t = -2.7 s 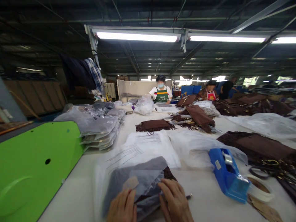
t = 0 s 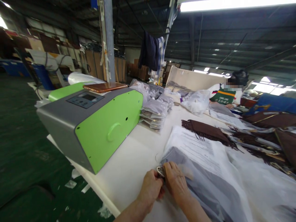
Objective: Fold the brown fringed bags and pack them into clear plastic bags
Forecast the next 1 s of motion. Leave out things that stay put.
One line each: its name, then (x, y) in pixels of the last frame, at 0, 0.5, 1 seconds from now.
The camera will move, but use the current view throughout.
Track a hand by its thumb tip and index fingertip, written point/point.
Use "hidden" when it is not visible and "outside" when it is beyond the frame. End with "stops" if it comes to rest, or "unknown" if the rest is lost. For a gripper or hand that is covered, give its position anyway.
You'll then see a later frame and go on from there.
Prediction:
left hand: (163, 181)/(164, 177) (172, 183)/(173, 186) (176, 188)/(172, 194)
right hand: (169, 170)/(164, 174) (169, 175)/(163, 177) outside/(214, 212)

